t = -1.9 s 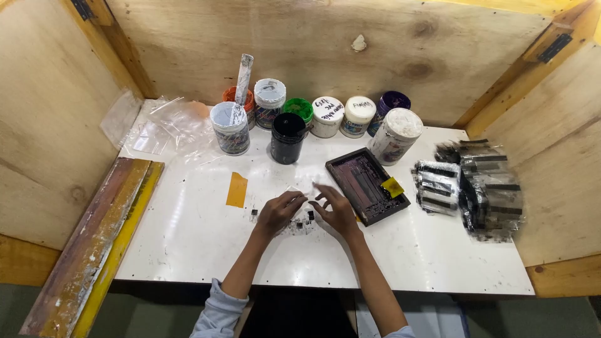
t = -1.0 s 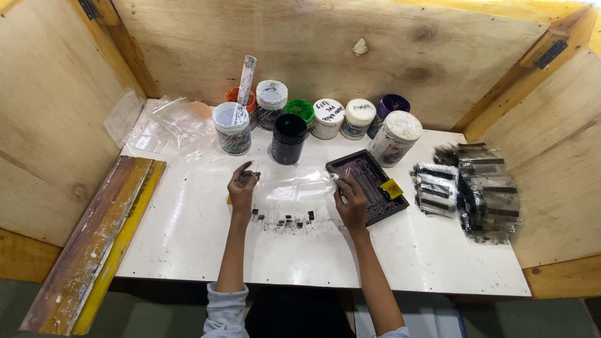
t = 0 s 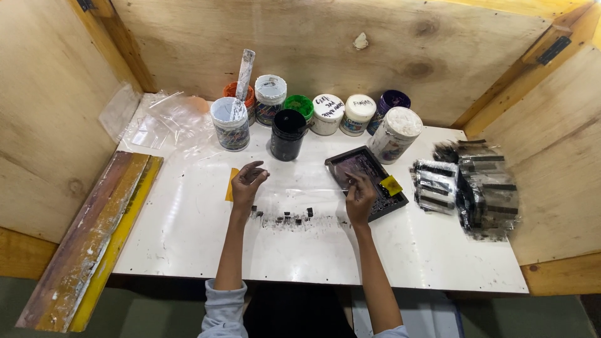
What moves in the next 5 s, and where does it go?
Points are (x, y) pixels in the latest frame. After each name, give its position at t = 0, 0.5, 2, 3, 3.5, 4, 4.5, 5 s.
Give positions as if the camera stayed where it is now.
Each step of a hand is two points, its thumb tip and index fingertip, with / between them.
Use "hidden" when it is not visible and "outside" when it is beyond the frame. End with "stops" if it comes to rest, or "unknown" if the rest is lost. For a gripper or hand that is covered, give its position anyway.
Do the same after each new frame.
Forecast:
clear plastic sheet: (300, 185) (296, 195) (301, 199) (294, 199) stops
black screen printing frame: (367, 182) (367, 182) (361, 182) (364, 182) (370, 172) (366, 172) (365, 171) (356, 176)
left hand: (268, 174)/(261, 162) (258, 174)/(255, 177) (283, 183)/(287, 176) (336, 223)/(338, 207) (339, 229)/(343, 210) (343, 234)/(352, 220) (345, 232)/(349, 215) (340, 221)/(342, 212)
right hand: (355, 185)/(345, 175) (336, 183)/(338, 193) (391, 200)/(406, 184) (401, 198)/(404, 188) (404, 195)/(406, 183) (401, 195)/(402, 184) (400, 193)/(401, 181) (394, 194)/(396, 182)

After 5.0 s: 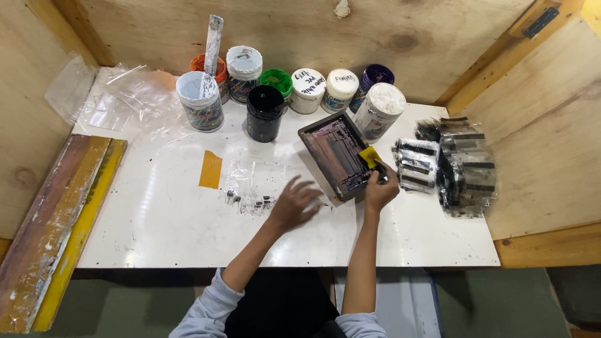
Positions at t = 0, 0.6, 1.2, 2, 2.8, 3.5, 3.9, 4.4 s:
black screen printing frame: (340, 157) (335, 168) (331, 179) stops
small yellow squeegee: (370, 157) (362, 179) (355, 193) (355, 194) (354, 193) (351, 152) (350, 154) (342, 160)
left hand: (323, 204)/(325, 195) (326, 218)/(315, 169) (322, 220)/(311, 168) (323, 221)/(310, 169) (328, 219)/(313, 161) (327, 218)/(310, 167) stops
right hand: (378, 175)/(380, 162) (360, 196)/(367, 189) (351, 210)/(358, 201) (353, 209)/(360, 202) (355, 200)/(365, 196) (353, 157)/(357, 154) (352, 158)/(356, 154) (344, 166)/(345, 160)

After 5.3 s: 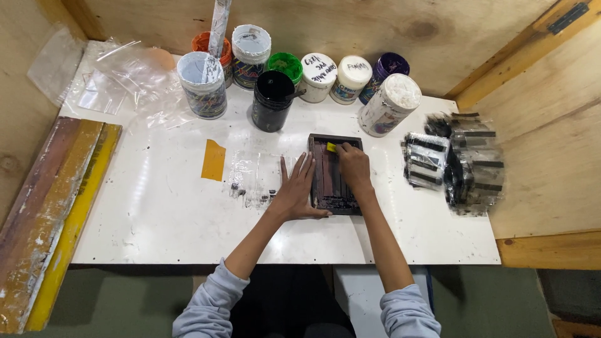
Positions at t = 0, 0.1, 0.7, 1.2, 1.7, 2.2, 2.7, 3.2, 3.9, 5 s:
small yellow squeegee: (332, 147) (332, 149) (333, 183) (333, 200) (338, 187) (326, 193) (328, 193) (340, 194) (342, 201) (336, 182)
right hand: (341, 154)/(337, 149) (343, 155)/(338, 150) (351, 189)/(340, 185) (351, 206)/(340, 200) (343, 191)/(346, 186) (325, 193)/(335, 192) (330, 195)/(341, 191) (340, 195)/(348, 195) (349, 202)/(349, 194) (343, 182)/(342, 176)

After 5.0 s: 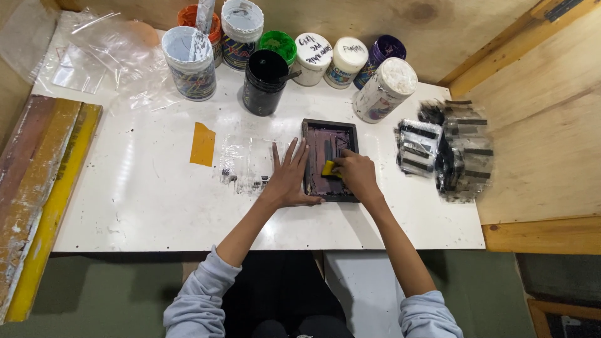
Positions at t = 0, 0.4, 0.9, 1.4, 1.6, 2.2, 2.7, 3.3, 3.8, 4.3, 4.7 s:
black screen printing frame: (331, 160) (331, 160) (331, 160) (331, 160) (331, 160) (331, 160) (331, 160) (331, 162) (331, 162) (331, 160) (342, 152)
small yellow squeegee: (330, 169) (329, 154) (327, 139) (325, 129) (325, 128) (349, 127) (348, 140) (347, 141) (348, 141) (348, 138) (357, 137)
left hand: (323, 201)/(310, 149) (323, 202)/(310, 148) (324, 202)/(309, 149) (324, 203)/(309, 149) (324, 203)/(310, 148) (325, 202)/(310, 149) (314, 168)/(302, 148) (294, 168)/(301, 155) stops
right hand: (336, 169)/(335, 163) (334, 155)/(334, 151) (334, 139)/(333, 133) (332, 130)/(334, 125) (333, 127)/(332, 124) (347, 126)/(356, 125) (346, 140)/(355, 135) (349, 155)/(354, 144) (351, 161)/(352, 139) (353, 159)/(353, 138) (358, 155)/(364, 135)

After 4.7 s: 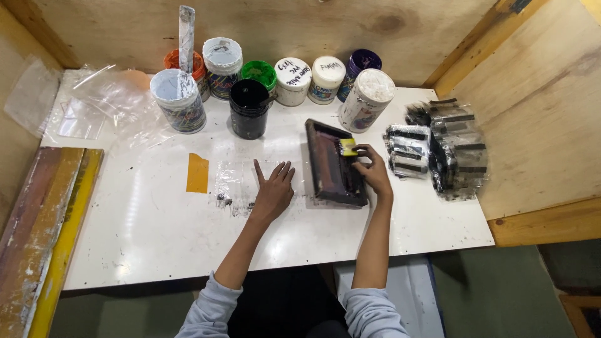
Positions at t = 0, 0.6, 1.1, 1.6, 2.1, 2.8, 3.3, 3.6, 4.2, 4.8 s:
black screen printing frame: (335, 163) (318, 162) (292, 171) (292, 172) (294, 173) (295, 173) (293, 173) stops
small yellow squeegee: (348, 147) (334, 141) (312, 149) (309, 149) (310, 151) (310, 151) (305, 149) (306, 145) (304, 145) (294, 151)
left hand: (287, 187)/(293, 170) (262, 174)/(269, 153) (265, 164)/(264, 162) (268, 169)/(261, 166) (269, 171)/(263, 167) (270, 170)/(261, 166) (270, 170)/(261, 168) (271, 170)/(261, 165) (272, 174)/(266, 161) (272, 175)/(266, 162)
right hand: (352, 165)/(355, 145) (339, 162)/(343, 140) (316, 169)/(313, 151) (314, 172)/(310, 153) (315, 172)/(312, 154) (313, 158)/(322, 150) (306, 156)/(312, 152) (308, 150)/(316, 147) (306, 156)/(311, 147) (303, 162)/(298, 154)

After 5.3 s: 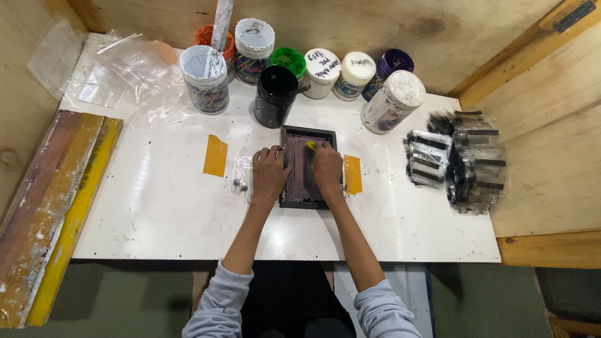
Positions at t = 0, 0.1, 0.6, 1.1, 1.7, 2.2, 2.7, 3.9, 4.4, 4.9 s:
small yellow squeegee: (312, 146) (305, 170) (306, 178) (318, 170) (330, 179) (312, 176) (316, 180) (309, 179) (308, 165) (308, 150)
right hand: (322, 170)/(312, 163) (322, 176)/(309, 172) (320, 185)/(309, 179) (325, 178)/(322, 171) (327, 187)/(332, 179) (310, 187)/(314, 181) (322, 181)/(324, 174) (315, 178)/(313, 173) (312, 166)/(311, 162) (314, 152)/(312, 146)

